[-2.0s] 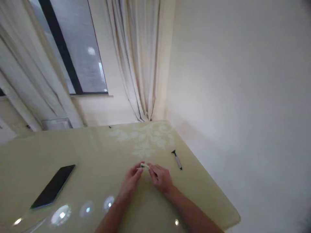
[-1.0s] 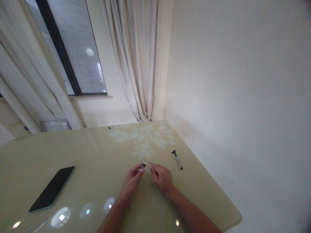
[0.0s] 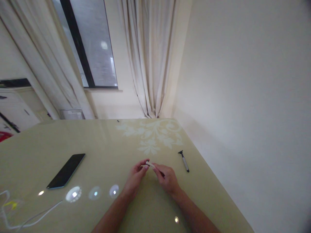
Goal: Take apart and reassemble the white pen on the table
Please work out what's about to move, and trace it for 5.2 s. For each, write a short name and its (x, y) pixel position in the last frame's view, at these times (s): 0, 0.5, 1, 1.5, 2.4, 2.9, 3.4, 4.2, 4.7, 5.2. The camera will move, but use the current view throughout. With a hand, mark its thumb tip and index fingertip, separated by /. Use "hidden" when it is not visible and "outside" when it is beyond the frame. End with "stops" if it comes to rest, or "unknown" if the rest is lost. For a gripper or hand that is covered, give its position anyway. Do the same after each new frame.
white toothbrush: (155, 169) (156, 168) (193, 151) (191, 157) (192, 165) (192, 165) (191, 161) (146, 160) (147, 164) (147, 160)
black and silver razor handle: (185, 162) (185, 162) (185, 162) (185, 162) (173, 156) (137, 160) (137, 161) (137, 161) (141, 161) (147, 174)
razor blade cartridge: (147, 164) (147, 163) (175, 158) (177, 160) (126, 160) stops
razor blade cartridge: (180, 151) (180, 151) (180, 151) (180, 151) (169, 150) (136, 152) (136, 151) (136, 151) (141, 149) (141, 165)
left hand: (149, 165)/(149, 160) (148, 165)/(147, 160) (175, 162)/(175, 154) (178, 162)/(176, 156) (124, 162)/(126, 158) (127, 163)/(128, 158) (127, 162)/(128, 157) (128, 160)/(129, 158) (141, 167)/(139, 174) (141, 167)/(142, 163)
right hand: (154, 168)/(150, 163) (153, 168)/(148, 165) (191, 150)/(186, 151) (187, 155)/(186, 156) (172, 156)/(173, 158) (136, 155)/(139, 157) (192, 160)/(194, 159) (146, 164)/(147, 160) (149, 159)/(146, 165) (145, 169)/(143, 173)

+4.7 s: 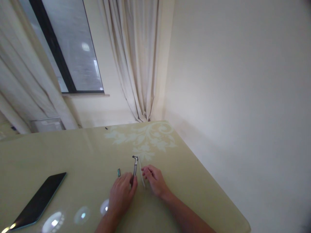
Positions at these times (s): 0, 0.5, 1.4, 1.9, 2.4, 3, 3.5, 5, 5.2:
black and silver razor handle: (135, 170) (143, 184) (168, 159) (180, 154) (159, 163) (150, 173) (149, 174) (150, 180) (150, 181)
razor blade cartridge: (119, 172) (119, 172) (119, 172) (119, 172) (118, 173) (143, 179) (145, 182) (139, 177) (139, 179)
razor blade cartridge: (135, 157) (136, 176) (158, 175) (172, 161) stops
left hand: (135, 178)/(134, 186) (135, 179)/(136, 172) (160, 181)/(156, 173) (167, 168)/(165, 164) (118, 175)/(117, 168) (145, 183)/(143, 173) (146, 186)/(144, 176) (140, 183)/(140, 170) (141, 185)/(141, 171)
right hand: (144, 168)/(141, 174) (141, 180)/(138, 184) (171, 152)/(164, 164) (186, 148)/(176, 157) (160, 156)/(153, 166) (143, 177)/(144, 179) (144, 179)/(142, 182) (145, 180)/(142, 183) (145, 180)/(143, 186)

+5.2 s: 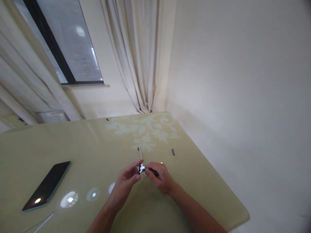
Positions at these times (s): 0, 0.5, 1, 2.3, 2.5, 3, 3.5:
white toothbrush: (141, 157) (141, 157) (141, 157) (142, 162) (143, 160) (184, 141) (176, 144)
black and silver razor handle: (150, 171) (150, 172) (151, 172) (181, 148) (181, 151) stops
razor blade cartridge: (139, 169) (139, 170) (141, 172) (177, 142) (177, 144) hidden hidden
razor blade cartridge: (173, 152) (173, 152) (173, 152) (173, 152) (173, 152) (173, 152) (164, 153)
left hand: (141, 175)/(142, 161) (141, 175)/(141, 162) (143, 176)/(143, 163) (146, 168)/(142, 175) (143, 165)/(141, 172) (172, 151)/(172, 155) (165, 154)/(165, 149)
right hand: (145, 171)/(143, 175) (145, 172)/(146, 178) (144, 173)/(147, 181) (179, 144)/(179, 148) (178, 147)/(179, 150) (179, 139)/(174, 145) (170, 142)/(169, 148)

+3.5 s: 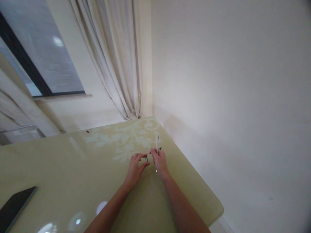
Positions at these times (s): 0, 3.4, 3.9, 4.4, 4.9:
white toothbrush: (157, 149) (134, 169) (133, 170) (135, 169) (132, 170)
razor blade cartridge: (146, 159) (126, 174) (126, 174) (125, 175) (122, 177)
black smartphone: (14, 208) hidden (25, 194) (27, 204) (15, 216)
right hand: (150, 147)/(151, 154) (126, 173)/(130, 177) (125, 174)/(129, 177) (124, 174)/(127, 175) (120, 180)/(123, 181)

